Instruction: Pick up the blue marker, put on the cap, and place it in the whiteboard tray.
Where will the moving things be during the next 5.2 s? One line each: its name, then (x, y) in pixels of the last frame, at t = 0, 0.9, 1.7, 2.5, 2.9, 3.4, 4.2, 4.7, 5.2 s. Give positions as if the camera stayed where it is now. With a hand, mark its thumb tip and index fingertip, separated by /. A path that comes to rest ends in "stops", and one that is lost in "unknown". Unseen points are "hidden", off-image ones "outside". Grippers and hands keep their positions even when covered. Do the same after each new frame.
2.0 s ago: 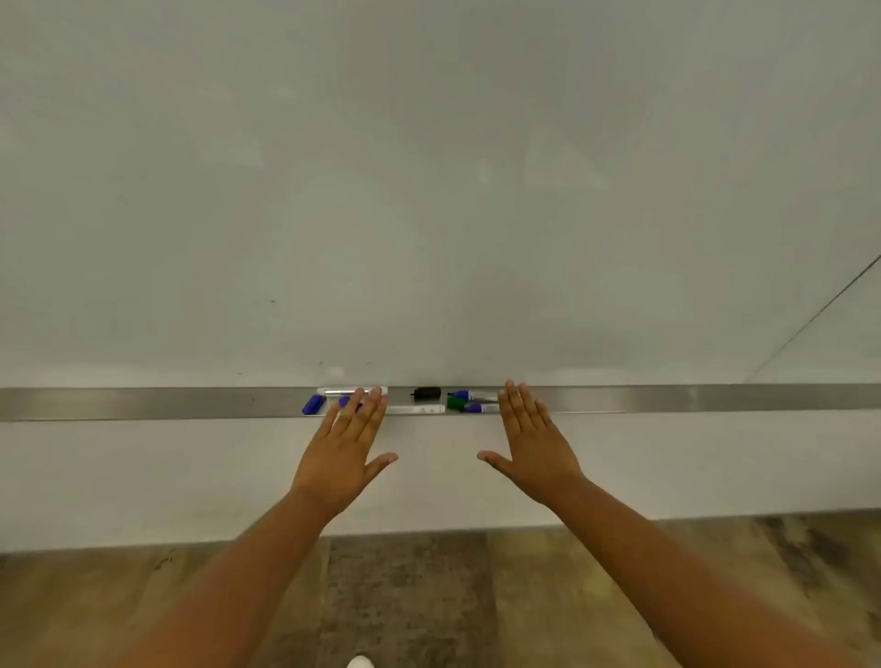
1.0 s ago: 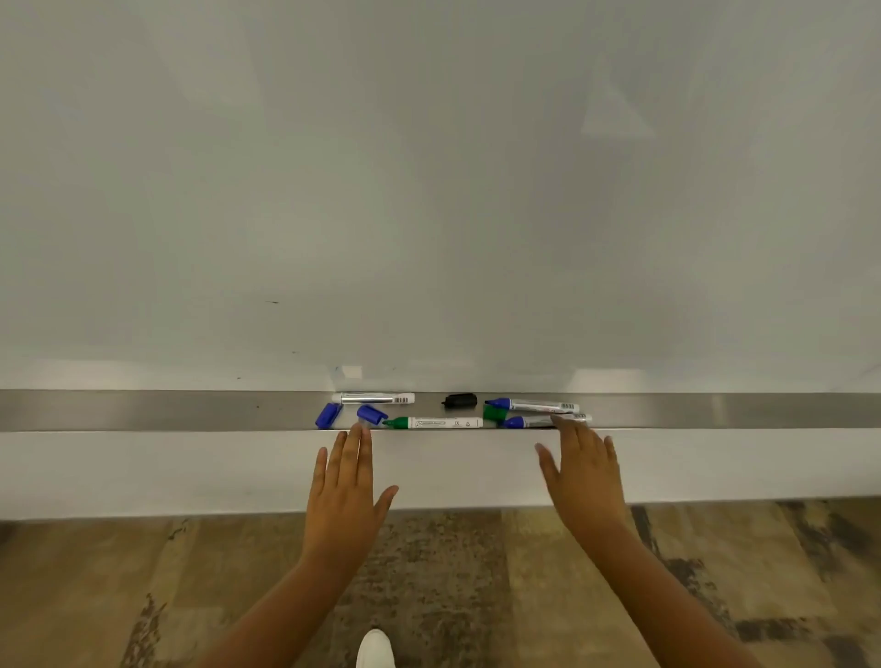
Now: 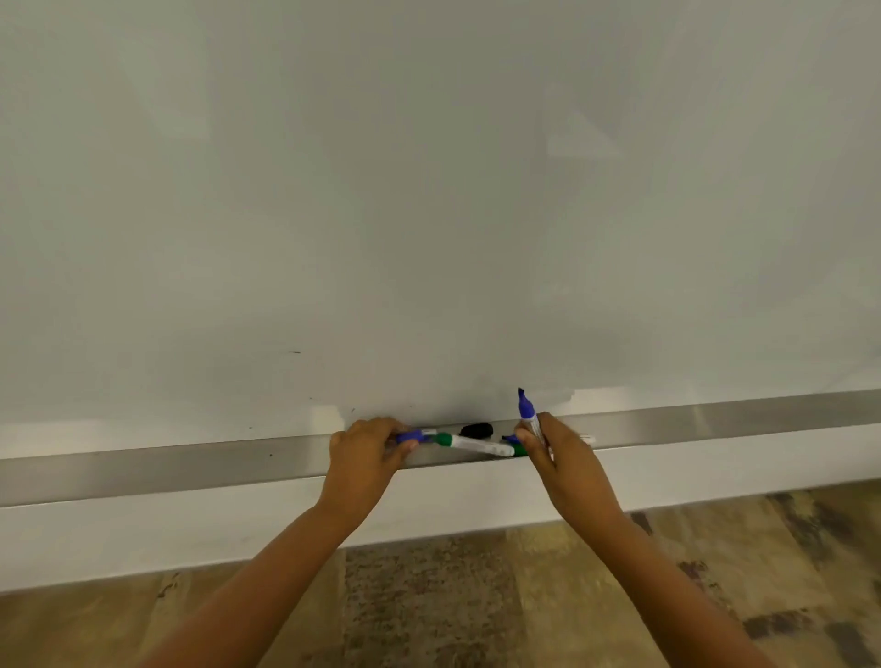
blue whiteboard marker: (533, 423) (462, 471) (472, 458) (576, 422) (605, 430) stops
blue whiteboard marker: (553, 439) (553, 439) (553, 439) (553, 439) (526, 425) (474, 425) (430, 515) (561, 439) (588, 448)
blue marker cap: (407, 438) (421, 450) (447, 448) (548, 422) (556, 426) (570, 432) stops
blue marker cap: (345, 461) (345, 461) (345, 461) (340, 462) (350, 456) (371, 424) (398, 502) (522, 428) (525, 438)
left hand: (413, 438)/(406, 434) (413, 438)/(426, 442) (435, 423)/(444, 441) (341, 464)/(321, 464) (346, 449)/(332, 464) (350, 415)/(372, 418) (379, 473)/(398, 493) (397, 493)/(403, 491) (419, 459)/(417, 456)
right hand: (517, 430)/(518, 437) (444, 471)/(452, 448) (451, 452)/(438, 475) (570, 446)/(565, 429) (527, 426)/(527, 417) (471, 439)/(467, 422) (417, 495)/(421, 501) (556, 438)/(553, 424) (524, 429)/(519, 422)

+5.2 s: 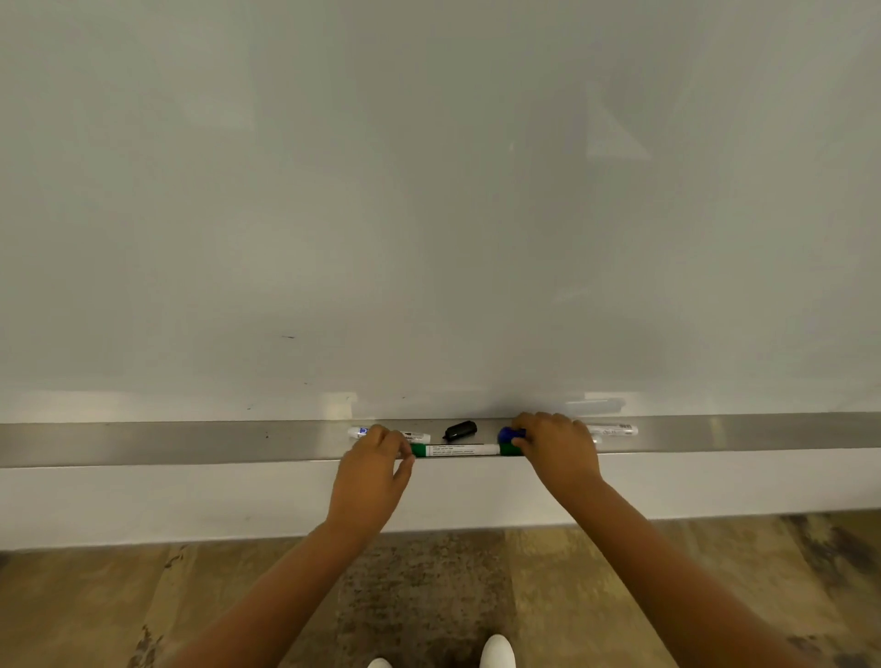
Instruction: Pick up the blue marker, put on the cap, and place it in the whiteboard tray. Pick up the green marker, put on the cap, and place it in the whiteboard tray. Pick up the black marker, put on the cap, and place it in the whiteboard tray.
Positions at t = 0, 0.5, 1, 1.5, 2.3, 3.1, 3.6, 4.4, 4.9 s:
green whiteboard marker: (453, 450) (451, 448) (447, 427) (442, 403) (426, 424) (402, 445) (432, 447) (486, 450) (486, 450)
green marker cap: (509, 449) (509, 443) (524, 418) (478, 396) (459, 378) (422, 408) (461, 408) (451, 437) (451, 437)
black whiteboard marker: (390, 435) (390, 435) (390, 435) (390, 435) (390, 435) (390, 435) (390, 435) (401, 456) (390, 420)
black marker cap: (460, 431) (460, 431) (460, 431) (460, 431) (460, 431) (460, 431) (460, 431) (464, 448) (452, 449)
left hand: (409, 451)/(408, 447) (432, 456)/(426, 431) (432, 432)/(421, 427) (438, 410)/(435, 397) (444, 413)/(448, 412) (422, 420)/(420, 446) (369, 437)/(356, 427) (386, 445)/(385, 438) (379, 436)/(377, 432)
right hand: (517, 428)/(514, 421) (494, 445)/(492, 443) (512, 424)/(509, 409) (460, 406)/(461, 391) (454, 365)/(439, 359) (419, 396)/(410, 387) (469, 403)/(459, 387) (460, 447)/(454, 439) (449, 451)/(459, 440)

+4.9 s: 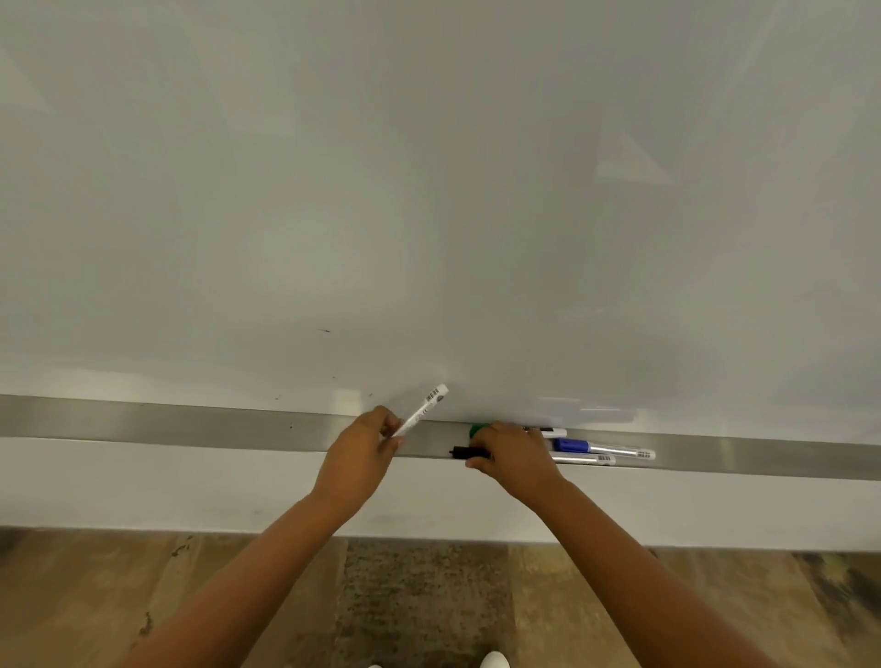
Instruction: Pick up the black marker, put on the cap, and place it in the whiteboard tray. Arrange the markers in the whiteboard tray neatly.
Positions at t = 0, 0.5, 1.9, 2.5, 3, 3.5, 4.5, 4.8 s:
green whiteboard marker: (538, 432) (538, 432) (538, 432) (538, 432) (538, 432) (538, 432) (503, 419) (435, 427)
green marker cap: (478, 431) (478, 431) (478, 431) (478, 431) (478, 431) (478, 431) (474, 416) (405, 418)
black whiteboard marker: (418, 413) (403, 411) (362, 405) (369, 431) (440, 418) (422, 448) (431, 451) (431, 451)
black marker cap: (468, 452) (493, 400) (447, 439) (437, 451) (467, 391) (392, 444) (385, 448) (385, 448)
left hand: (399, 433)/(397, 429) (420, 442)/(415, 429) (391, 411)/(394, 401) (401, 440)/(414, 427) (405, 475)/(411, 473) (378, 440)/(384, 445) (369, 462)/(356, 422) (366, 457)/(354, 421)
right hand: (465, 454)/(474, 445) (467, 405)/(468, 399) (419, 431)/(426, 427) (413, 430)/(419, 443) (442, 392)/(453, 386) (410, 441)/(405, 418) (534, 468)/(527, 434) (458, 439)/(457, 426)

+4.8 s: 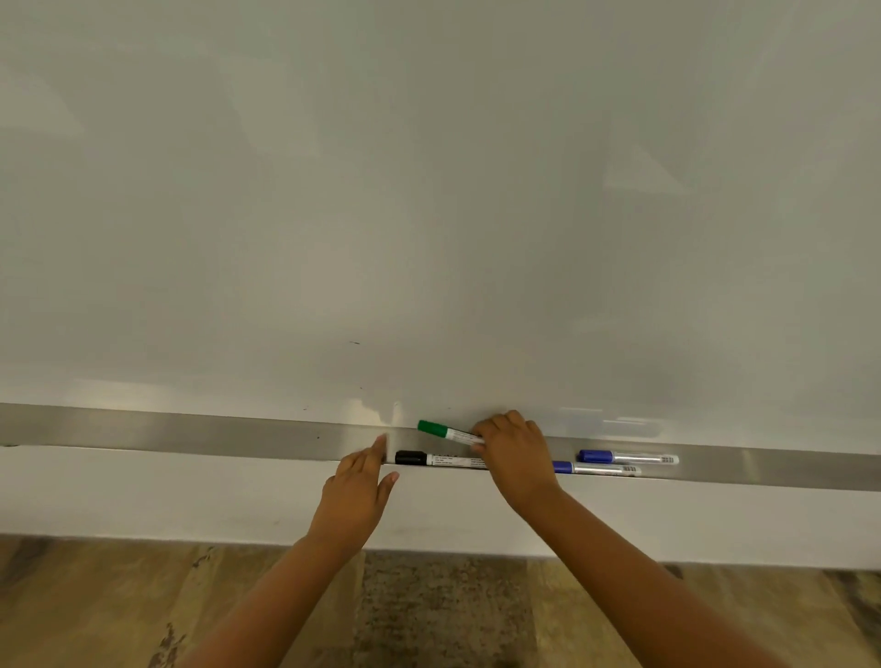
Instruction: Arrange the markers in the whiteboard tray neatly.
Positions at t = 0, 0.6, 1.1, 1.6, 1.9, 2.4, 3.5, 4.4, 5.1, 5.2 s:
blue whiteboard marker: (633, 457) (633, 457) (633, 457) (633, 457) (633, 457) (646, 459) (554, 452) stops
blue whiteboard marker: (595, 468) (595, 468) (585, 468) (558, 464) (590, 469) (557, 466) stops
blue marker cap: (595, 456) (595, 456) (595, 456) (595, 456) (595, 456) (586, 456) (521, 452) (515, 452) stops
blue marker cap: (562, 467) (557, 467) (554, 466) (521, 461) stops
green whiteboard marker: (464, 437) (456, 450) stops
green marker cap: (432, 428) (418, 447) stops
left hand: (392, 467)/(379, 431) (389, 465)/(381, 429) (392, 468)/(389, 429) (379, 463)/(380, 431) (364, 467)/(379, 430) (365, 470)/(379, 432) (369, 472)/(379, 432) (383, 453)/(383, 435) stops
right hand: (482, 449)/(481, 436) (497, 438)/(488, 424) (582, 464)/(573, 463) (539, 449)/(532, 448) (507, 448)/(507, 455) (595, 451)/(579, 443) (574, 444)/(556, 428) (613, 465)/(600, 449) stops

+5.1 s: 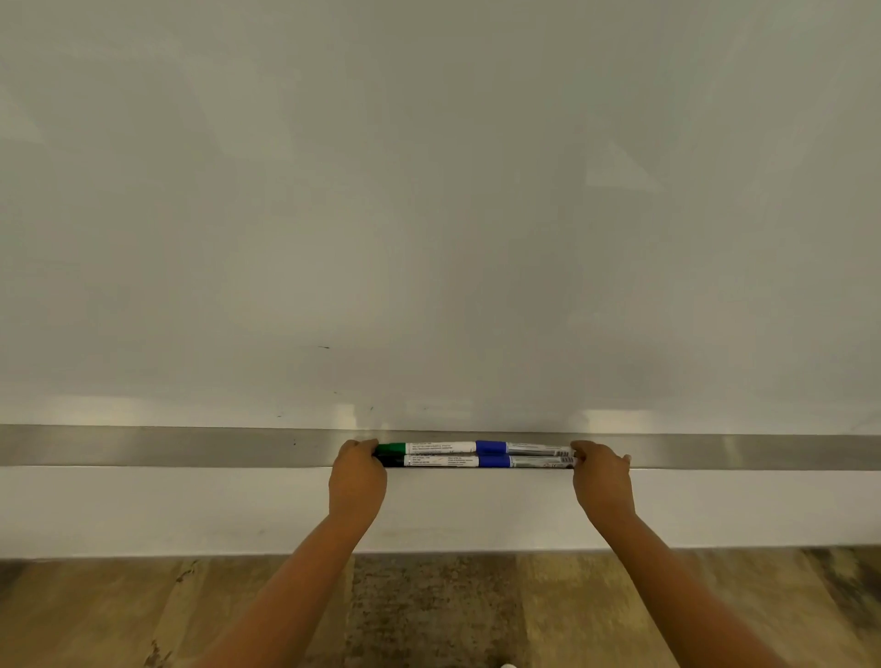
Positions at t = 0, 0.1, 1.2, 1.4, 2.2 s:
left hand: (363, 456)/(371, 438) (362, 455)/(370, 439) (375, 454)/(361, 452) (385, 442)/(380, 459) (380, 444)/(378, 454)
right hand: (591, 463)/(576, 445) (588, 462)/(578, 442) (588, 470)/(576, 462) (590, 465)/(573, 464) (587, 461)/(567, 463)

